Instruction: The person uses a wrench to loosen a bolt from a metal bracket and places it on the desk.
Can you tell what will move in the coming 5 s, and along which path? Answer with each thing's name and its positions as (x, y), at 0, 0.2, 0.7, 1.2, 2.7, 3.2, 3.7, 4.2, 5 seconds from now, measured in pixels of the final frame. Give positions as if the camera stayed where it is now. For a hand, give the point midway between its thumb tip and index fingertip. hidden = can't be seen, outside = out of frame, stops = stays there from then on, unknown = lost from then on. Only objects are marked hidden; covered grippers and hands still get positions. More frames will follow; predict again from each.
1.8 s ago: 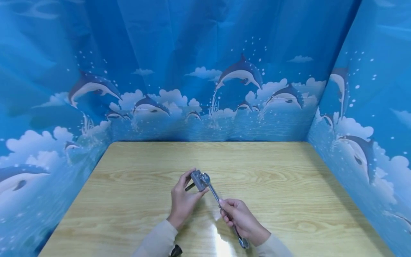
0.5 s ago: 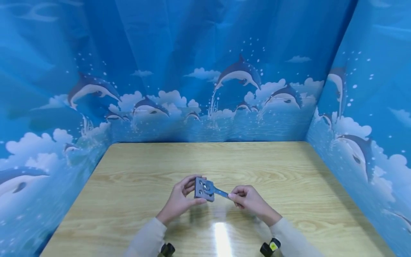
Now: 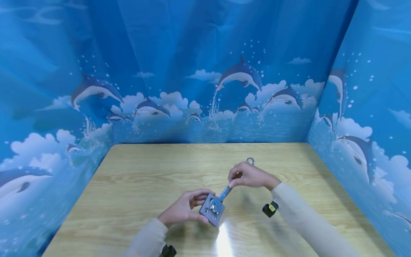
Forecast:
silver combination wrench: (232, 184) (230, 184) (234, 181) (251, 173) (272, 176) stops
square gray metal bracket: (212, 210) (214, 216) (211, 213) (205, 200) (202, 195) (204, 194) (203, 183) (208, 177) (213, 181)
steel hex bolt: (213, 208) (216, 215) (214, 210) (206, 199) (203, 194) (204, 193) (200, 185) (204, 179) (209, 182)
left hand: (211, 206) (214, 212) (211, 209) (205, 197) (202, 192) (204, 190) (203, 180) (208, 177) (215, 181)
right hand: (228, 187) (226, 187) (229, 184) (246, 172) (272, 174) (271, 175) (271, 168) (236, 168) (215, 178)

